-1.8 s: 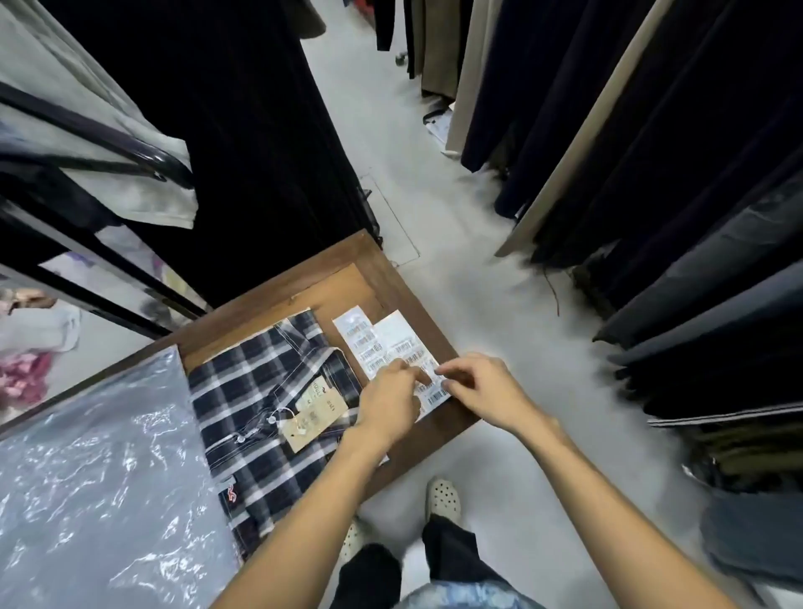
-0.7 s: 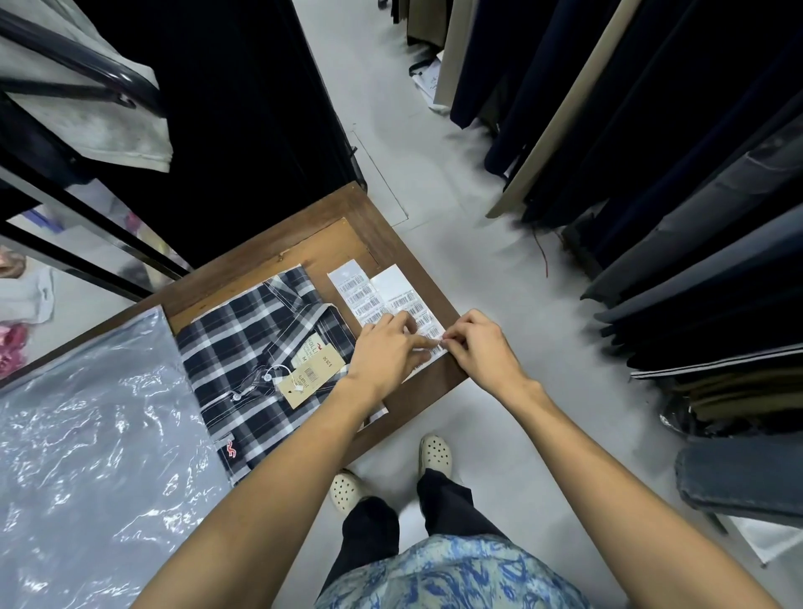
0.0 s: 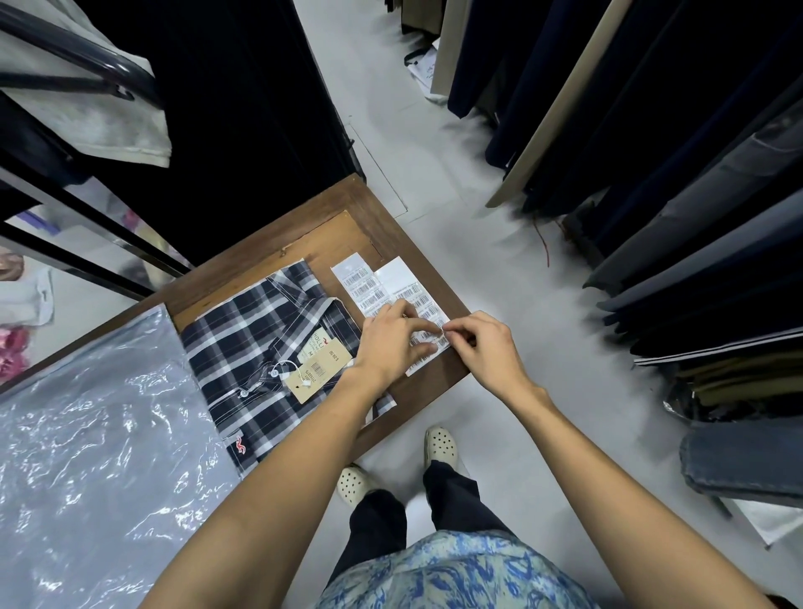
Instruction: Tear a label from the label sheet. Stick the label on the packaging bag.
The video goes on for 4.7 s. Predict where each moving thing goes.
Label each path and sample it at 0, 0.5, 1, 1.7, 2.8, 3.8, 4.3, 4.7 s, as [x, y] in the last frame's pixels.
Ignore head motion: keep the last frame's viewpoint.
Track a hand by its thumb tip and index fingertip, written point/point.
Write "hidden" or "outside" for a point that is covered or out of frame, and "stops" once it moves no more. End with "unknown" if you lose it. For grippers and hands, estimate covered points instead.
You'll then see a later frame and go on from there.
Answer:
small barcode label: [435, 338] [438, 339] [425, 325] [312, 299] outside outside outside outside
left hand: [438, 345]/[439, 329] [439, 345]/[439, 329] [426, 339]/[428, 322] [302, 310]/[306, 307] outside outside outside outside
right hand: [450, 334]/[444, 329] [449, 335]/[455, 318] [435, 322]/[447, 306] [328, 292]/[344, 266] outside outside outside outside

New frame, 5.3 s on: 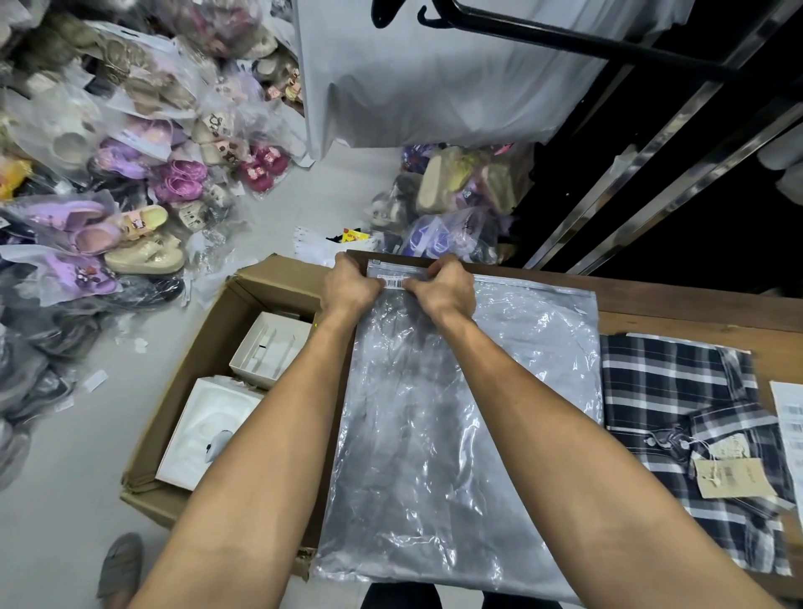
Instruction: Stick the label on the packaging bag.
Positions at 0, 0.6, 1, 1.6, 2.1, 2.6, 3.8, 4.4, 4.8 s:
small barcode label: [394, 284] [395, 282] [396, 282] [396, 282] [395, 283] [393, 282] [395, 285] [394, 277] [412, 263]
gray plastic packaging bag: [460, 421] [460, 421] [460, 421] [460, 421] [460, 421] [460, 421] [460, 421] [467, 433] [424, 442]
left hand: [380, 281]/[358, 272] [385, 284]/[382, 272] [380, 284]/[376, 265] [382, 280]/[375, 266] [382, 281]/[378, 271] [382, 286]/[381, 271] [379, 289]/[376, 274] [408, 297]/[388, 286] [488, 365]/[464, 336]
right hand: [407, 277]/[429, 273] [410, 283]/[418, 278] [379, 276]/[388, 267] [398, 278]/[409, 273] [404, 277]/[408, 276] [401, 285]/[423, 280] [409, 293]/[427, 279] [507, 387]/[500, 348] [500, 413]/[501, 371]

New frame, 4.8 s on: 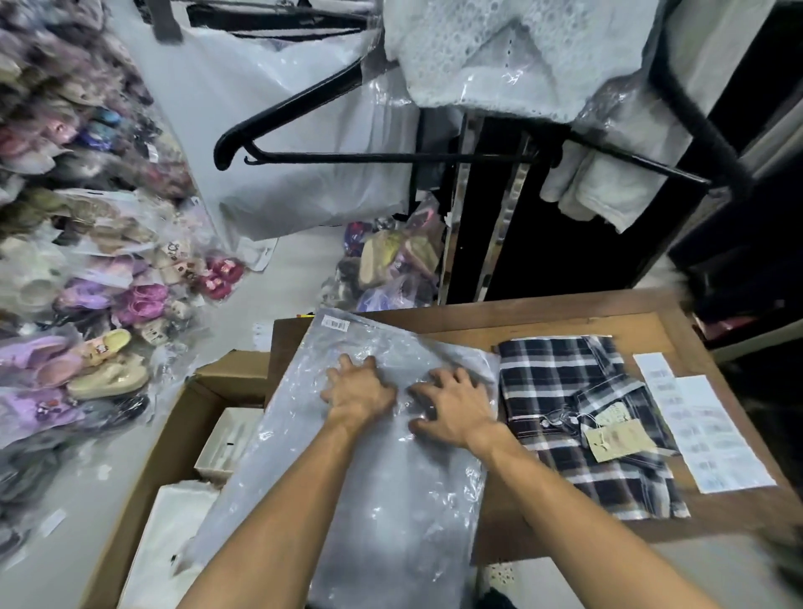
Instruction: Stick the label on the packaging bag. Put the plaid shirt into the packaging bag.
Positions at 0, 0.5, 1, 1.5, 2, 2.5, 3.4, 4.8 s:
small barcode label: [335, 323] [439, 319] [449, 327] [436, 329] stops
gray plastic packaging bag: [358, 471] [353, 429] [362, 434] [369, 433] [336, 435] [327, 429] [344, 427] [361, 420]
folded plaid shirt: [585, 422] [585, 422] [576, 429] [579, 428] [563, 436] [561, 436] [558, 418] [540, 423]
left hand: [398, 388]/[379, 370] [426, 410]/[427, 372] [476, 407]/[454, 399] [481, 432]/[464, 422] [449, 425]/[440, 411] [443, 409]/[431, 406] [441, 422]/[442, 413] [457, 389]/[453, 398]
right hand: [412, 425]/[412, 392] [461, 435]/[452, 415] [537, 416]/[499, 415] [523, 447]/[513, 435] [512, 409]/[490, 385] [494, 411]/[488, 397] [481, 435]/[468, 426] [511, 357]/[501, 344]

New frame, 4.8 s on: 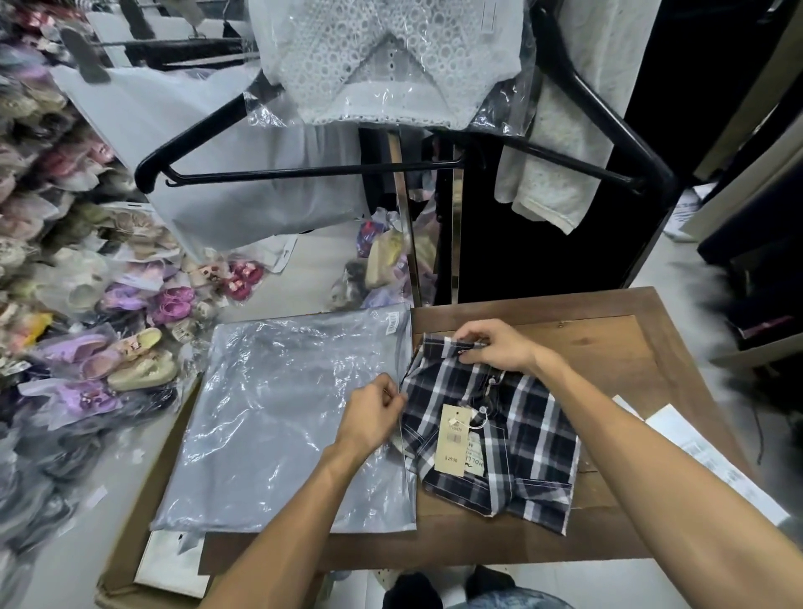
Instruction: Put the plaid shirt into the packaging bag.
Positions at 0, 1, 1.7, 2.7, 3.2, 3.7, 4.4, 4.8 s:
small barcode label: [391, 321] [391, 321] [395, 329] [400, 344] [421, 353] [436, 352] stops
white label sheet: [696, 455] [696, 455] [696, 455] [696, 455] [696, 455] [701, 489] [680, 470] [680, 470]
gray plastic packaging bag: [295, 421] [297, 417] [291, 430] [307, 454] [319, 451] [319, 453] [324, 447] [332, 444]
folded plaid shirt: [489, 429] [480, 432] [484, 427] [432, 437] [426, 445] [423, 441] [427, 442] [391, 445]
left hand: [404, 392]/[398, 402] [410, 407]/[405, 410] [408, 405]/[405, 410] [427, 417]/[424, 417] [441, 425]/[435, 427] [444, 422]/[439, 424] [449, 419]/[443, 422] [456, 424]/[450, 423]
right hand: [461, 362]/[450, 348] [512, 387]/[515, 370] [533, 397]/[529, 370] [485, 409]/[483, 397] [486, 411]/[491, 390] [608, 437]/[613, 421] [500, 415]/[496, 418] [476, 411]/[468, 405]

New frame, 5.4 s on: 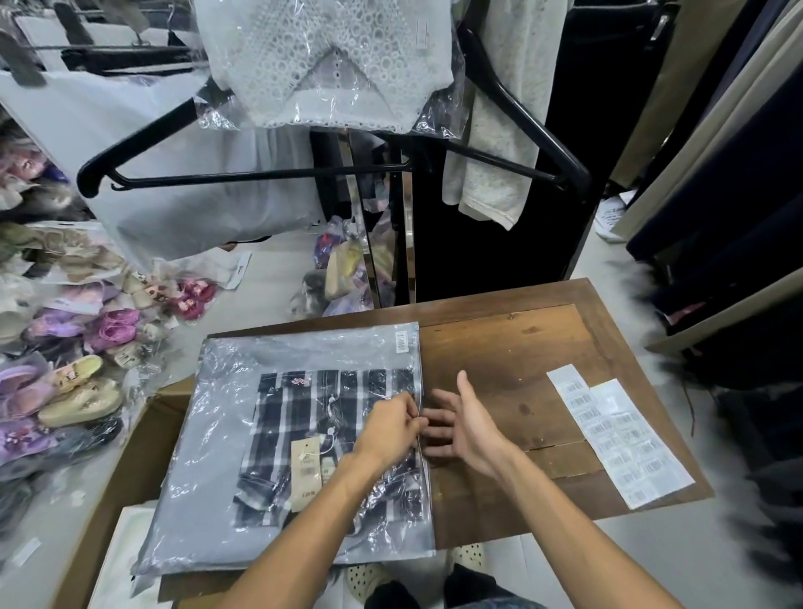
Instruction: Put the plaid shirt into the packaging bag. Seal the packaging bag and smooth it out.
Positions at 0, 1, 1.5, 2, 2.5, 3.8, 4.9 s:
left hand: [421, 418]/[417, 419] [403, 353]/[409, 332] [403, 352]/[411, 325] [407, 354]/[412, 325] [420, 434]/[416, 370] [430, 460]/[421, 397] [438, 496]/[421, 408]
right hand: [463, 375]/[429, 396] [419, 328]/[417, 338] [412, 327]/[424, 352] [418, 373]/[428, 387] [418, 371]/[427, 388] [432, 423]/[437, 436] [449, 473]/[449, 485]

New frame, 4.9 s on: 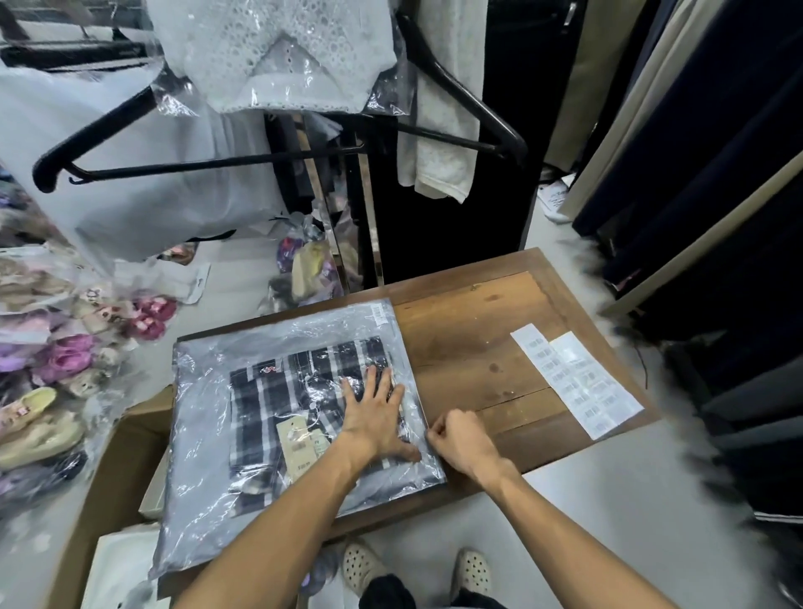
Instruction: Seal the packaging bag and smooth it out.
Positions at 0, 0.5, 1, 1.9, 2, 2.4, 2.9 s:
small barcode label: [379, 314] [379, 314] [379, 314] [373, 305] [336, 302] [291, 333] [294, 331]
gray plastic packaging bag: [299, 424] [296, 425] [303, 424] [303, 423] [300, 436] [383, 446] [395, 423]
folded plaid shirt: [314, 421] [314, 421] [314, 421] [327, 418] [334, 427] [385, 408] [396, 392]
left hand: [423, 453]/[399, 379] [424, 455]/[400, 377] [424, 459]/[405, 382] [350, 376]/[362, 349] [347, 376]/[354, 350] [360, 410]/[347, 373] [381, 407]/[360, 371]
right hand: [431, 432]/[433, 443] [441, 454]/[444, 467] [441, 480]/[461, 486] [348, 417]/[370, 400] [355, 405]/[377, 391] [367, 393]/[382, 359] [417, 390]/[417, 357]

